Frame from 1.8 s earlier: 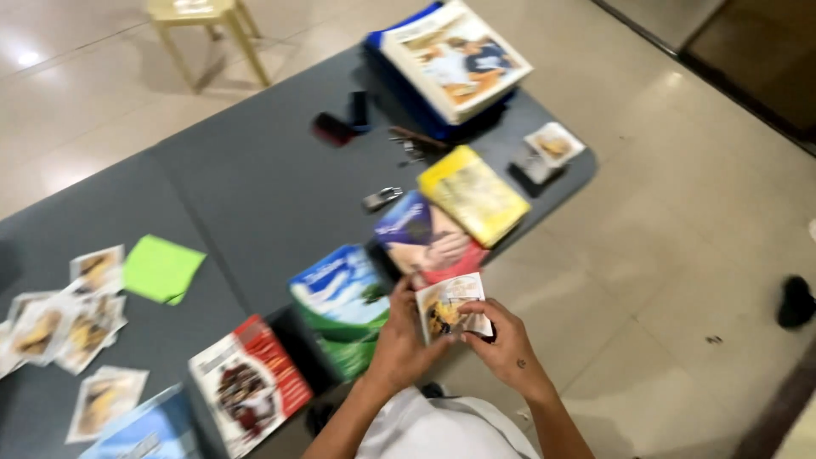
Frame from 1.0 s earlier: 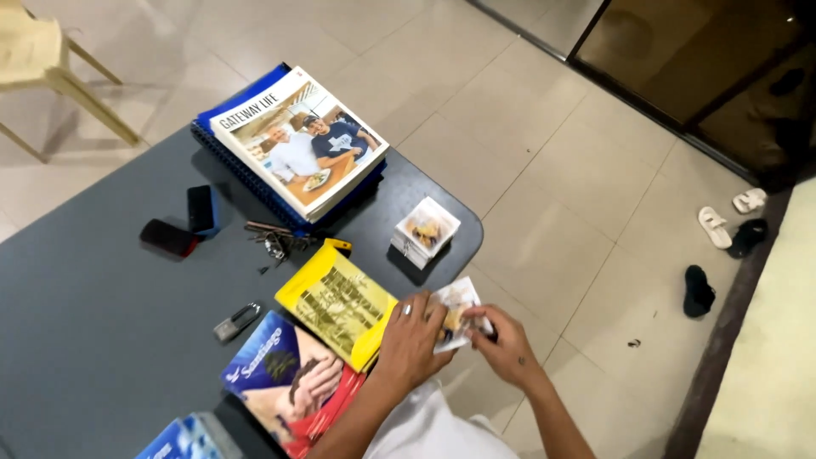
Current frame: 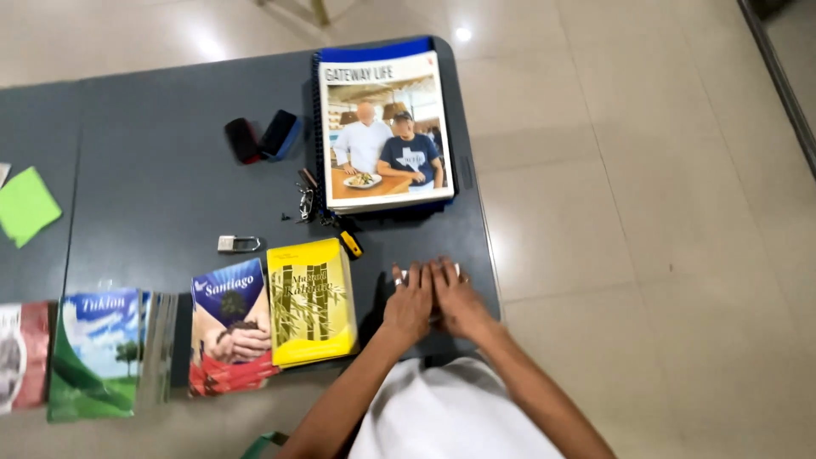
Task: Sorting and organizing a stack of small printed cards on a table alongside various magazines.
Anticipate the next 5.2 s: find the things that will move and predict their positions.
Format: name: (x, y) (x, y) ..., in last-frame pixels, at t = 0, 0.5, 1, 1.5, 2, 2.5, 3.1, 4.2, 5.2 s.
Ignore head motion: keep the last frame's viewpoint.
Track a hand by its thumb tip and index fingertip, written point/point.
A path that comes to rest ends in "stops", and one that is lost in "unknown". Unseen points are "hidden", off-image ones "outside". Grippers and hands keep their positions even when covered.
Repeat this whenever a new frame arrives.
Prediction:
small bunch of printed picture cards: (431, 274) (439, 303) stops
small bunch of printed picture cards: outside outside outside outside outside outside outside (48, 355) (369, 385)
left hand: (425, 319)/(427, 265) (418, 343)/(409, 274) (213, 421)/(164, 383) outside/(56, 453) outside outside outside (41, 358)/(54, 355) (346, 411)/(370, 374)
right hand: (436, 324)/(432, 266) (431, 350)/(419, 271) (240, 430)/(178, 379) (114, 458)/(64, 443) outside (2, 323)/(20, 301) (22, 289)/(33, 282) (40, 404)/(116, 357) (376, 415)/(388, 374)

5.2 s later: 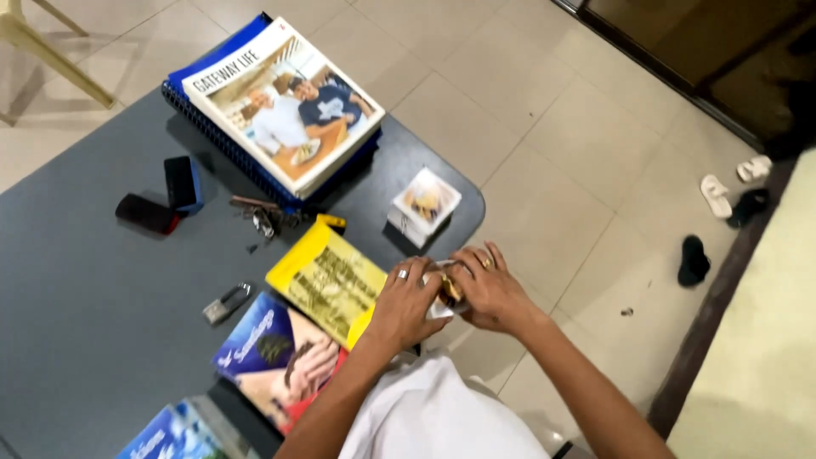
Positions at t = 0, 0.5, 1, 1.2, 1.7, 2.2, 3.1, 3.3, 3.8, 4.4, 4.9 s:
small bunch of printed picture cards: (445, 288) (435, 198) (438, 203) (441, 207) (451, 202) stops
left hand: (445, 323)/(439, 281) (447, 229)/(421, 187) (447, 231)/(426, 196) (444, 235)/(422, 203) (442, 254)/(413, 225) outside outside outside outside outside outside
right hand: (464, 309)/(450, 271) (451, 225)/(419, 178) (456, 222)/(421, 184) (462, 221)/(425, 187) (459, 258)/(403, 215) (419, 448)/(347, 456) outside outside outside outside outside

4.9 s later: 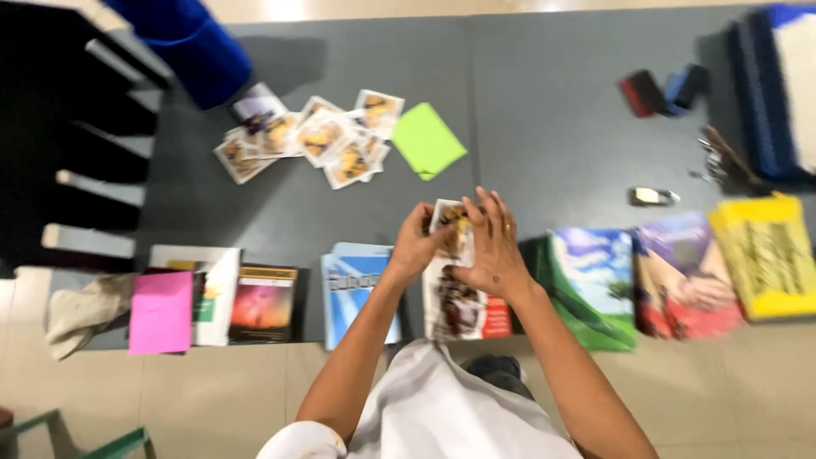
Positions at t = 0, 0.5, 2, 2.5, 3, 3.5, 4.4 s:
small bunch of printed picture cards: (453, 229) (675, 327) outside outside outside outside outside
left hand: (449, 224)/(443, 220) (659, 321)/(645, 301) outside outside outside outside (630, 392)/(608, 358)
right hand: (454, 271)/(467, 199) (673, 338)/(693, 303) outside outside outside outside (646, 385)/(618, 354)

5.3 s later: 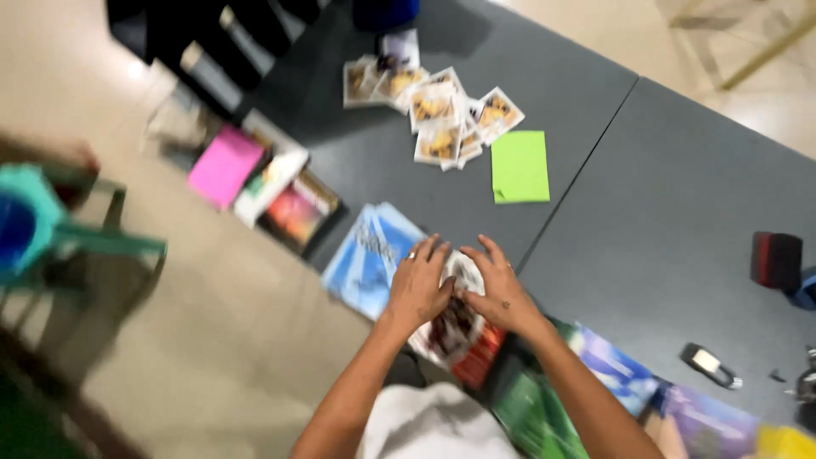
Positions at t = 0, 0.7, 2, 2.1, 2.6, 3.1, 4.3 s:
small bunch of printed picture cards: (437, 143) (434, 157) outside outside outside outside outside
left hand: (448, 285)/(448, 246) (426, 188)/(421, 162) outside outside outside outside outside
right hand: (462, 297)/(465, 248) (445, 189)/(464, 180) outside outside outside outside outside

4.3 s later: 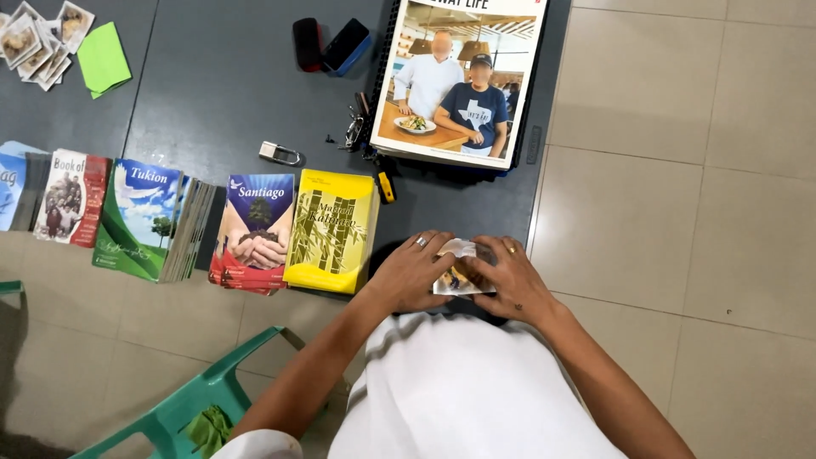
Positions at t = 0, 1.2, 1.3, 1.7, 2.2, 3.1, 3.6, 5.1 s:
small bunch of printed picture cards: (462, 268) (440, 261) (438, 262) (437, 267) hidden hidden (385, 303) (385, 303)
left hand: (445, 296)/(449, 256) (430, 293)/(442, 252) (429, 294)/(442, 249) (431, 288)/(438, 227) (426, 280)/(437, 229) (423, 282)/(417, 222) (285, 335)/(249, 305) (62, 258)/(34, 223)
right hand: (477, 299)/(465, 257) (442, 302)/(462, 235) (441, 297)/(461, 234) (453, 290)/(450, 232) (444, 280)/(442, 229) (426, 303)/(419, 225) (302, 360)/(253, 303) (81, 257)/(44, 222)

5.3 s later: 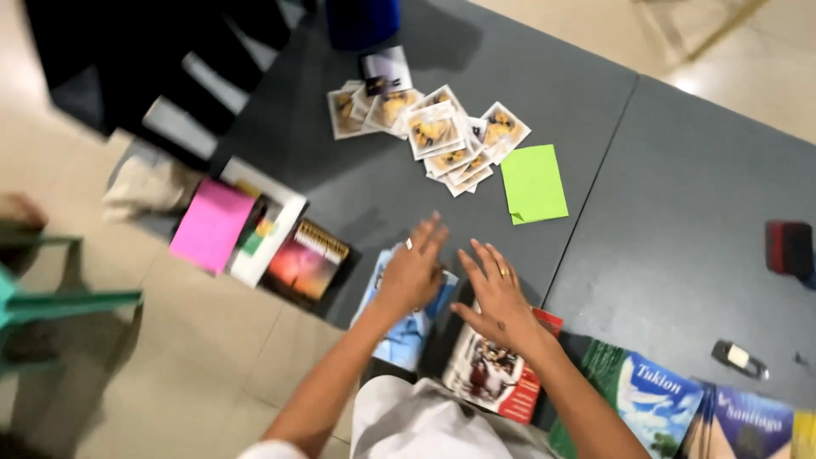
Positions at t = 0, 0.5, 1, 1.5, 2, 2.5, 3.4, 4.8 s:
small bunch of printed picture cards: (432, 130) (421, 134) (426, 176) (488, 249) outside outside outside outside
left hand: (439, 268)/(444, 229) (424, 183)/(431, 153) (413, 215)/(423, 201) (472, 279)/(471, 246) outside/(706, 455) outside outside outside
right hand: (456, 310)/(464, 251) (409, 251)/(427, 214) (445, 214)/(468, 210) (506, 273)/(514, 266) outside outside outside outside

